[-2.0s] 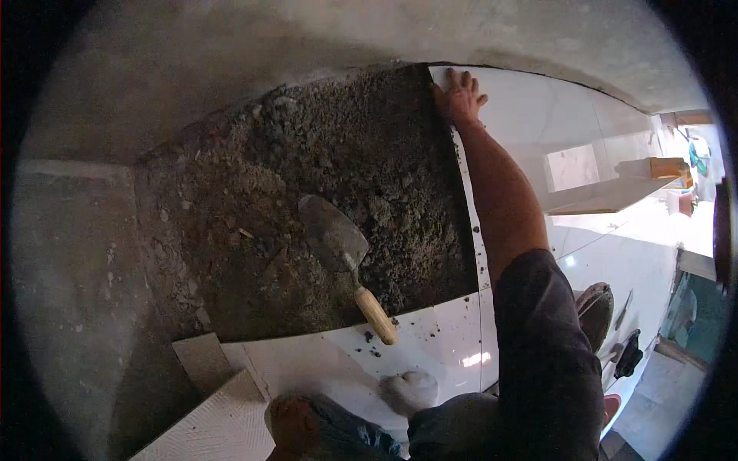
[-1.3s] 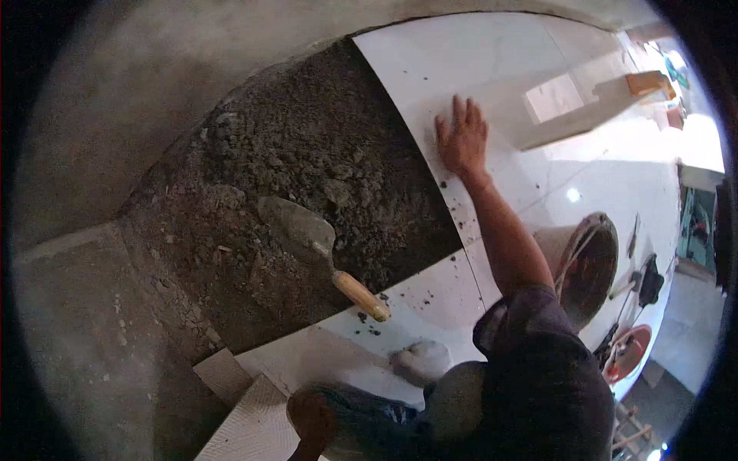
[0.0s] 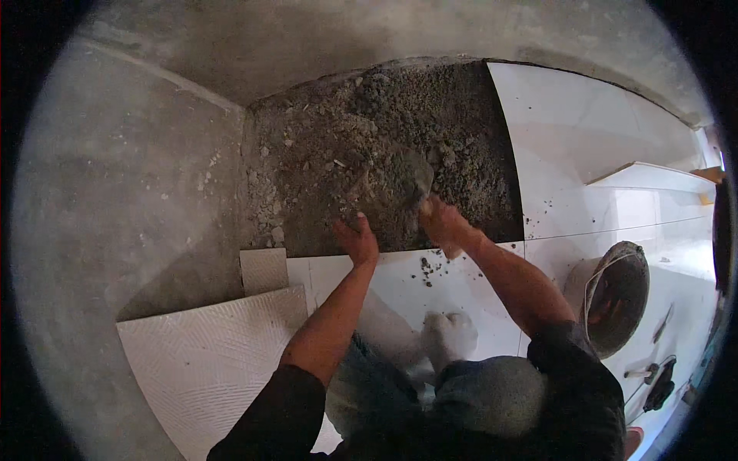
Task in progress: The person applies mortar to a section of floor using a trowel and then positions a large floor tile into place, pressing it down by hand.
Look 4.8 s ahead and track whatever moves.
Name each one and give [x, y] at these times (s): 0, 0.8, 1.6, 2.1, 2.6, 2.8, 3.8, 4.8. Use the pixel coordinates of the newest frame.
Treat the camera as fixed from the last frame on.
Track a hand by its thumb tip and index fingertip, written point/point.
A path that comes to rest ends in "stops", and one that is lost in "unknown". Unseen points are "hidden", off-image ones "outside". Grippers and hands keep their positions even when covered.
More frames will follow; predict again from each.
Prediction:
wooden-handled trowel: [423, 194] [402, 206] [420, 211] [427, 216] [410, 224] [419, 218] [601, 307] [594, 283]
mortar-crusted bucket: [611, 300] [617, 304] [596, 261] stops
left hand: [363, 213]/[338, 213] [350, 202]/[332, 197] [345, 184]/[326, 181] [362, 184]/[346, 177] [375, 177]/[356, 174] [384, 166]/[357, 163] [499, 303]/[509, 286] [482, 218]/[476, 187]
right hand: [428, 228]/[425, 213] [581, 295]/[608, 282] [426, 249]/[443, 226] [428, 249]/[433, 227] [413, 255]/[421, 243] [429, 258]/[438, 249] [595, 341]/[608, 322] [569, 330]/[572, 324]

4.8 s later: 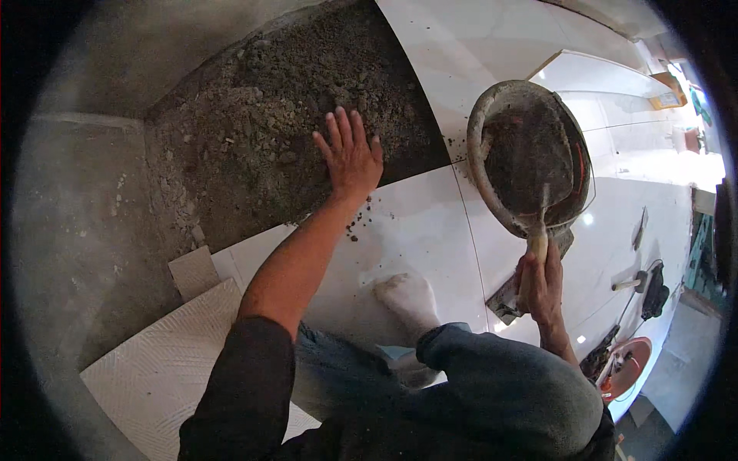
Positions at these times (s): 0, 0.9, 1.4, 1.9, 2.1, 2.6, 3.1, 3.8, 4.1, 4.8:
wooden-handled trowel: [544, 194] [507, 166] [395, 176] [347, 200] [338, 201] [511, 186] [603, 163] [331, 86] [311, 133] [338, 140]
left hand: [391, 154]/[374, 122] [293, 184]/[258, 179] [309, 176]/[274, 187] [304, 156]/[283, 160] [294, 150]/[272, 151] [492, 91]/[431, 44] [424, 177]/[405, 145] [242, 111]/[227, 113] [264, 113]/[242, 119] [272, 87]/[241, 94]
right hand: [528, 253]/[530, 245] [496, 240]/[507, 209] [391, 204]/[402, 192] [344, 213]/[357, 208] [340, 215]/[354, 209] [520, 230]/[516, 204] [574, 219]/[590, 195] [328, 127]/[321, 109] [301, 157]/[304, 134] [323, 167]/[341, 160]

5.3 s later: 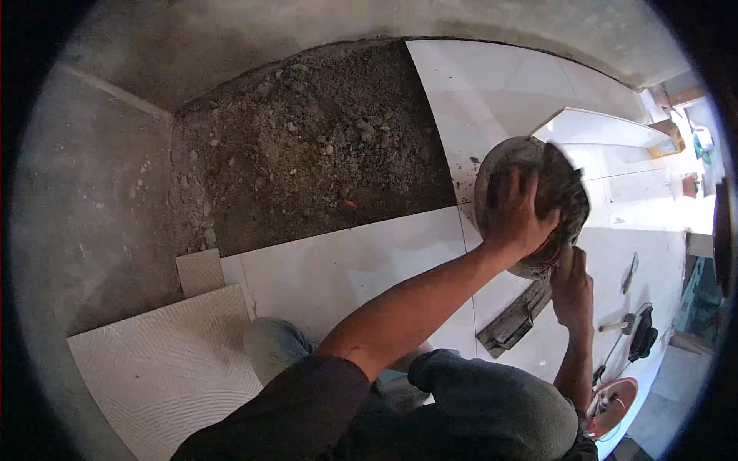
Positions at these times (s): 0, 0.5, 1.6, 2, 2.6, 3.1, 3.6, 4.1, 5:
wooden-handled trowel: [570, 230] [436, 117] [291, 82] [292, 124] [283, 121] [239, 145] [231, 152] [224, 123] [209, 135]
left hand: [553, 206]/[532, 172] [290, 188]/[287, 191] [247, 161]/[242, 163] [264, 159]/[252, 164] [276, 183]/[255, 178] stops
right hand: [559, 270]/[568, 249] [456, 167]/[461, 140] [318, 86]/[306, 77] [322, 120]/[308, 112] [301, 114]/[292, 106] [264, 128]/[247, 126] [254, 152]/[241, 143] [245, 128]/[238, 116] [232, 141]/[221, 134]

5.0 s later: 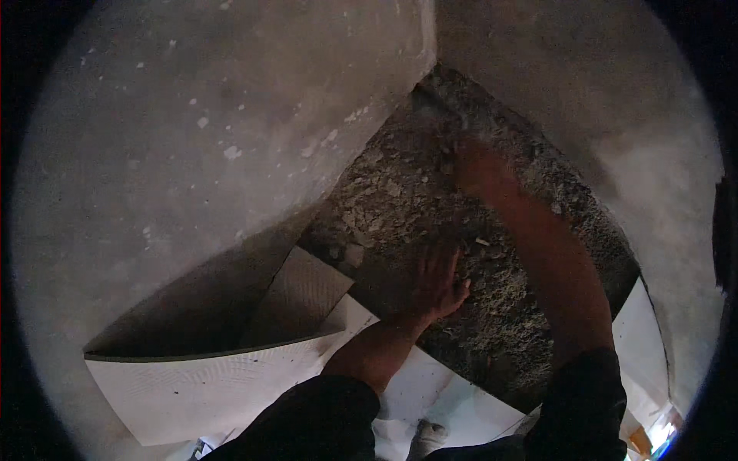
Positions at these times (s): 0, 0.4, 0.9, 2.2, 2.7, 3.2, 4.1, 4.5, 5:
wooden-handled trowel: [447, 136] [450, 195] [445, 224] [507, 388] outside outside [491, 347] [507, 386] outside
left hand: [465, 280]/[451, 245] [464, 281]/[449, 246] [465, 275]/[454, 240] [526, 322]/[489, 273] outside/[586, 448] [515, 378]/[516, 352] [497, 314]/[481, 282] [529, 332]/[522, 305] [586, 459]/[598, 434]
right hand: [466, 182]/[460, 151] [481, 224]/[474, 198] [475, 254]/[467, 224] [481, 407]/[479, 409] outside outside [469, 371]/[471, 367] [488, 402]/[487, 401] outside

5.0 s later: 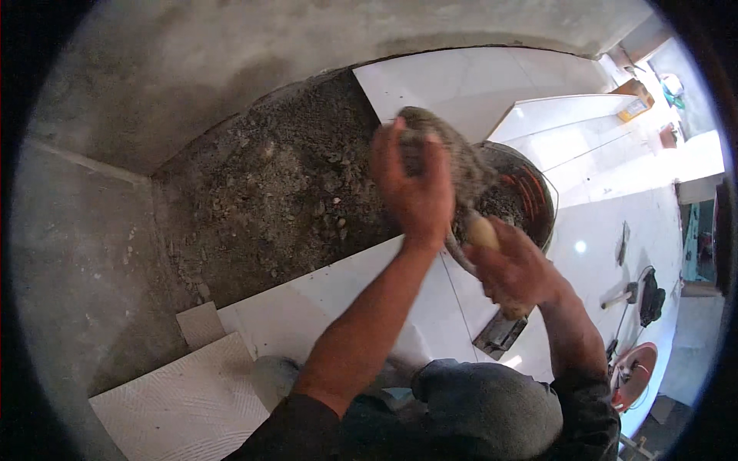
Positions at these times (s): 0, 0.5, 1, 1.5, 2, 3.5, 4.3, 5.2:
wooden-handled trowel: [470, 213] [549, 188] [317, 128] [297, 187] [296, 223] [412, 226] [440, 223] [446, 233]
left hand: [428, 140]/[397, 125] [372, 194]/[378, 187] [207, 221]/[192, 232] [239, 200]/[226, 201] [257, 203]/[253, 205] [435, 286]/[444, 268] [456, 285]/[461, 258] [397, 256]/[386, 230]
right hand: [467, 248]/[475, 251] [534, 233]/[546, 217] [317, 148]/[333, 136] [317, 208]/[311, 190] [297, 243]/[309, 247] [426, 283]/[437, 261] [446, 272]/[444, 249] [445, 270]/[452, 248]

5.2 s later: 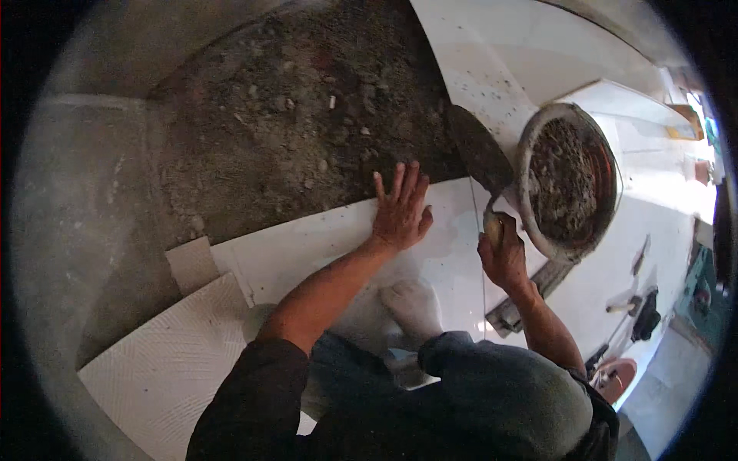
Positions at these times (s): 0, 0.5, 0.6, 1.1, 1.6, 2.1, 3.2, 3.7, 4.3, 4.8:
wooden-handled trowel: [494, 190] [407, 147] [386, 150] [326, 187] [497, 167] [650, 227] [473, 185] [429, 176] [347, 176] [361, 182]
left hand: [429, 202]/[422, 170] [316, 173]/[291, 143] [293, 165]/[268, 150] [286, 154]/[272, 161] [406, 71]/[377, 68] [512, 177]/[504, 142] [464, 258]/[474, 236] [307, 185]/[283, 165] [298, 240]/[266, 234] [290, 249]/[259, 236]
right hand: [483, 233]/[496, 210] [423, 189]/[431, 168] [404, 187]/[410, 171] [335, 214]/[347, 212] [489, 215]/[485, 209] [611, 253]/[627, 239] [461, 243]/[477, 216] [418, 219]/[428, 205] [360, 222]/[364, 196] [336, 116]/[357, 80]

